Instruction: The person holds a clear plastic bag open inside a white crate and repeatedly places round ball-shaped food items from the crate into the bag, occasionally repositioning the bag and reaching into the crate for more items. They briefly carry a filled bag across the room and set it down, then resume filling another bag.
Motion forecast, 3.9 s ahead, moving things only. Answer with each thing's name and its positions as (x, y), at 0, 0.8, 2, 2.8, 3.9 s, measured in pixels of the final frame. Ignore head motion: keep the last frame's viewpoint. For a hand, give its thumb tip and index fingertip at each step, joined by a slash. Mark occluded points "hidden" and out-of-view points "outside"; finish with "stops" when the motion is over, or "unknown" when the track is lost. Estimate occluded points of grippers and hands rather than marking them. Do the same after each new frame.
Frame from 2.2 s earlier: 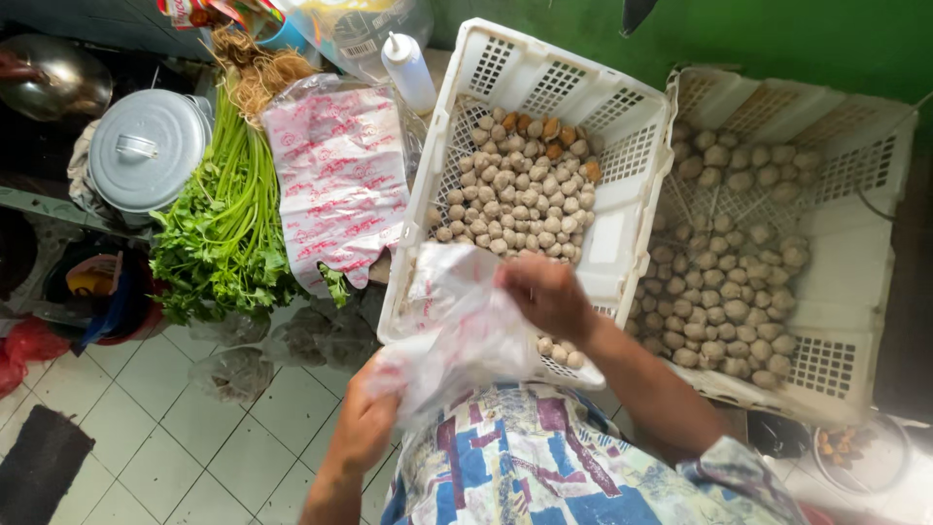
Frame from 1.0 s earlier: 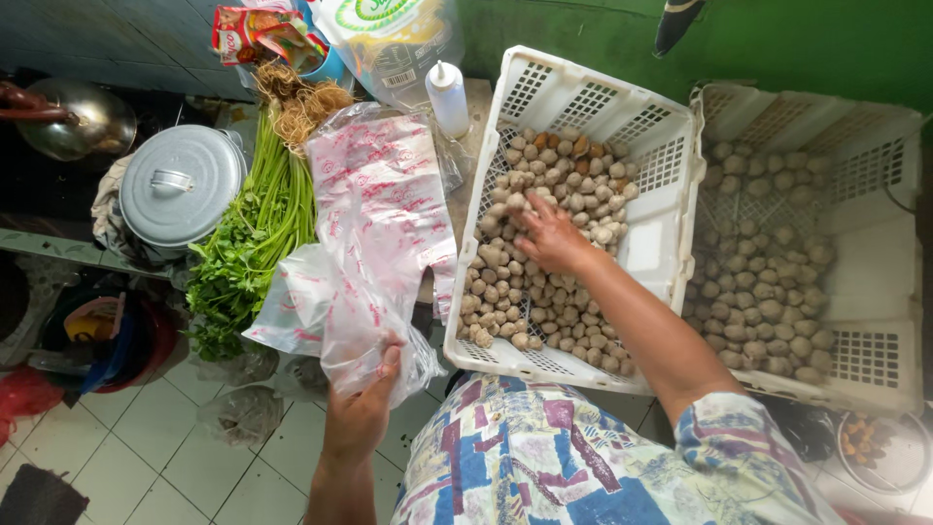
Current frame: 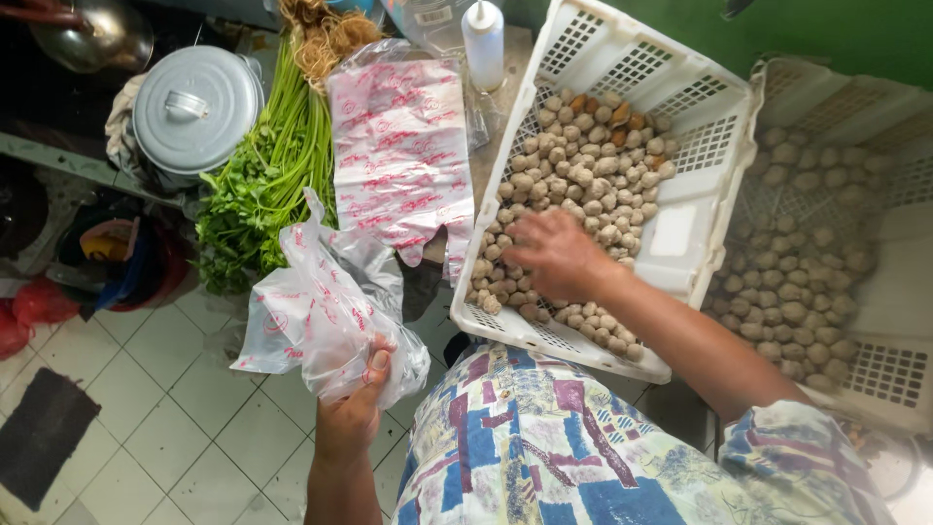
clear plastic bag with red print: (332, 309) (377, 307) (561, 236) (547, 238) (593, 217)
left hand: (381, 363)/(372, 340) (437, 365)/(439, 346) (502, 244)/(490, 214) (520, 264)/(519, 232) (542, 204)/(555, 176)
right hand: (530, 270)/(504, 253) (600, 322)/(578, 305) (605, 221)/(629, 200) (576, 266)/(582, 243) (544, 264)/(551, 214)

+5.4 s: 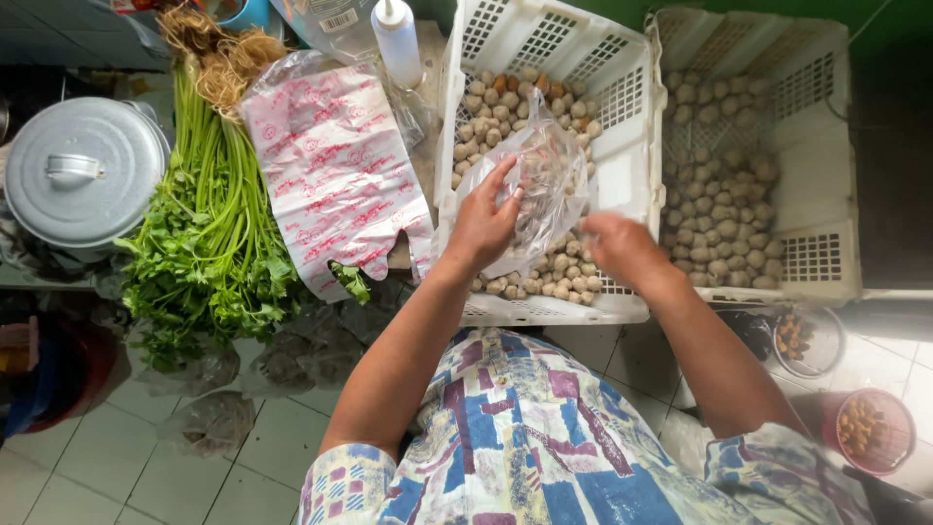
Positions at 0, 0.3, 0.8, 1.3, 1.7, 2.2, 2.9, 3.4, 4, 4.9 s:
left hand: (519, 194)/(512, 158) (519, 207)/(523, 174) (504, 209)/(507, 172) (503, 208)/(507, 172) (501, 208)/(508, 174) (507, 206)/(516, 171) (509, 207)/(520, 174) (504, 207)/(515, 174) stops
right hand: (587, 241)/(579, 228) (580, 275)/(584, 278) (593, 233)/(578, 228) (578, 267)/(559, 250) (567, 250)/(548, 243) (572, 227)/(572, 213) (573, 216)/(567, 214) (599, 268)/(579, 259) (582, 268)/(579, 266) (577, 267)/(572, 266)

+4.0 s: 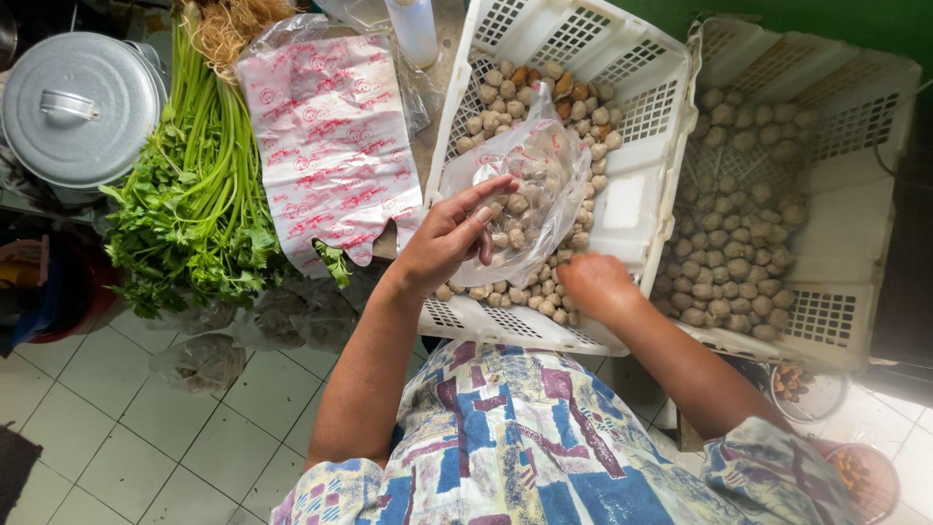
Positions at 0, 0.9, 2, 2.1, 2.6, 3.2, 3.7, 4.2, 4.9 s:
clear plastic bag with red print: (525, 190) (524, 189) (528, 184) (531, 181) (523, 169) (509, 177) (503, 185) (512, 182) (509, 177)
left hand: (489, 215)/(508, 179) (487, 216)/(508, 185) (487, 208)/(494, 160) (480, 214)/(490, 170) (473, 223)/(462, 179) (455, 211)/(445, 196) (467, 213)/(458, 206) (445, 200)/(442, 197) (434, 196)/(430, 195)
right hand: (577, 283)/(574, 279) (571, 282)/(567, 279) (557, 214)/(570, 167) (591, 212)/(623, 193) (541, 276)/(536, 275) (547, 260)/(547, 247) (561, 278)/(547, 268) (540, 280)/(525, 272) (485, 192)/(481, 200)

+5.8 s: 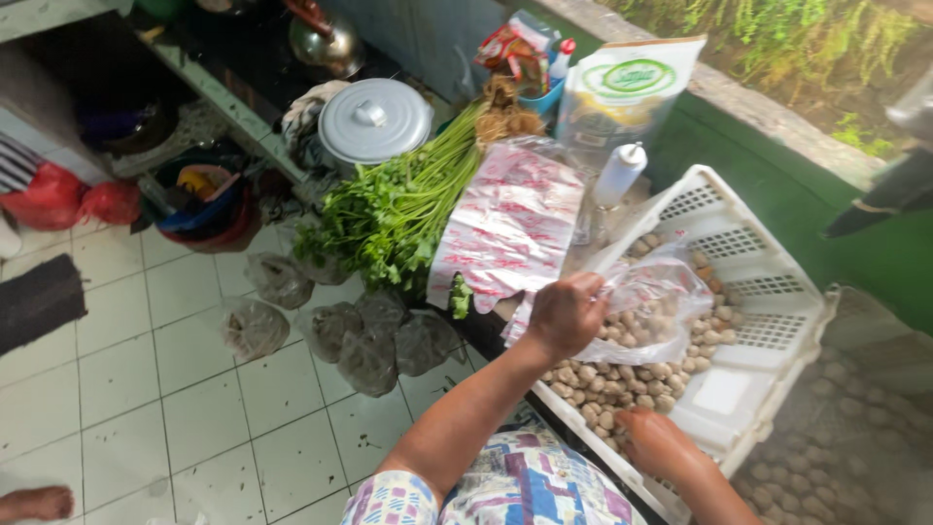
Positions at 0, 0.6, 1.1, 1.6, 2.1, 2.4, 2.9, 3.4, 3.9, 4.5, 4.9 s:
clear plastic bag with red print: (641, 306) (645, 301) (653, 302) (645, 318) (638, 318) (655, 306) (647, 322) (637, 337) (640, 316) stops
left hand: (606, 295)/(600, 293) (603, 294)/(598, 292) (601, 285)/(593, 288) (597, 328)/(609, 311) (580, 334)/(604, 289) (602, 315)/(604, 308) (619, 285)/(617, 289) (600, 314)/(612, 312) (588, 311)/(605, 310) (582, 315)/(599, 309) (596, 335)/(600, 322)
right hand: (629, 448)/(618, 421) (632, 444)/(626, 429) (651, 375)/(653, 346) (636, 376)/(650, 379) (657, 325)/(682, 294) (672, 320)/(703, 290) (663, 342)/(707, 305) (657, 375)/(690, 324) (652, 458)/(647, 456) (635, 420)/(636, 408) (645, 329)/(692, 290)

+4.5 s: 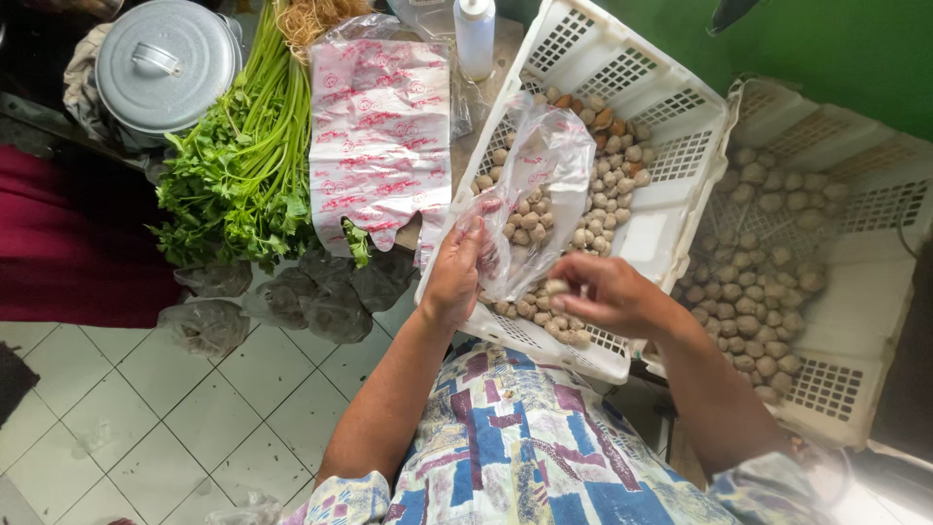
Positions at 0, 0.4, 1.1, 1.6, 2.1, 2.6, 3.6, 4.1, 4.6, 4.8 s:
clear plastic bag with red print: (532, 197) (538, 192) (542, 216) (548, 202) (547, 217) stops
left hand: (476, 222)/(495, 206) (498, 236)/(503, 218) (497, 207)/(507, 198) (517, 235)/(513, 204) (493, 208)/(508, 208) (500, 225)/(511, 220) (492, 219)/(505, 222) (490, 217)/(504, 215) (488, 216)/(499, 221) (489, 219)/(500, 225)
right hand: (559, 305)/(559, 292) (553, 206)/(586, 148) (607, 183)/(612, 178) (548, 249)/(545, 195) (575, 331)/(576, 323) (570, 341)/(571, 325) (576, 318)/(568, 281) (575, 333)/(567, 329) (579, 292)/(576, 278) (570, 328)/(569, 319)

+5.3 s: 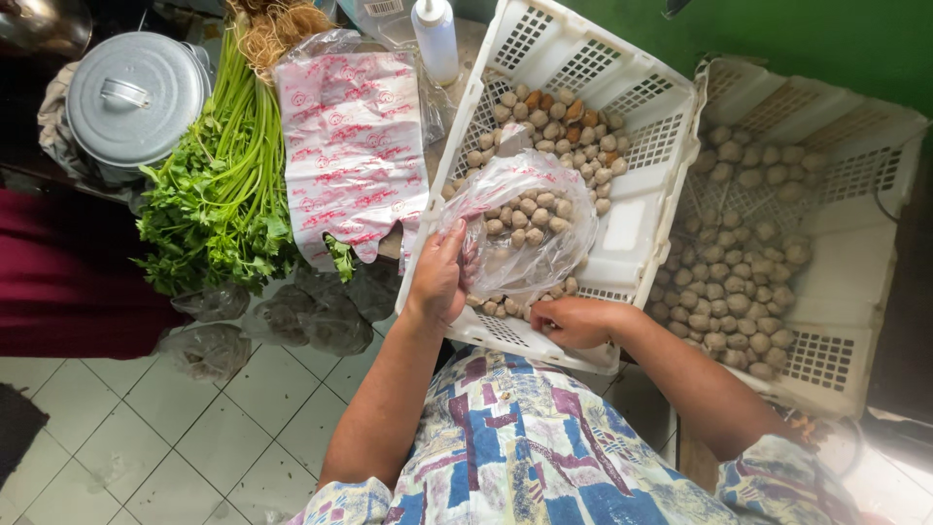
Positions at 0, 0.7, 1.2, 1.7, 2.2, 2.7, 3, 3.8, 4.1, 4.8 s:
right hand: (550, 335)/(536, 329) (516, 314)/(507, 308) (544, 328)/(539, 316) (538, 318)/(541, 314) (539, 323)/(538, 301) (557, 314)/(552, 308) (566, 313)/(546, 297) (560, 317)/(558, 313) (550, 293)/(542, 253) (522, 320)/(519, 318)

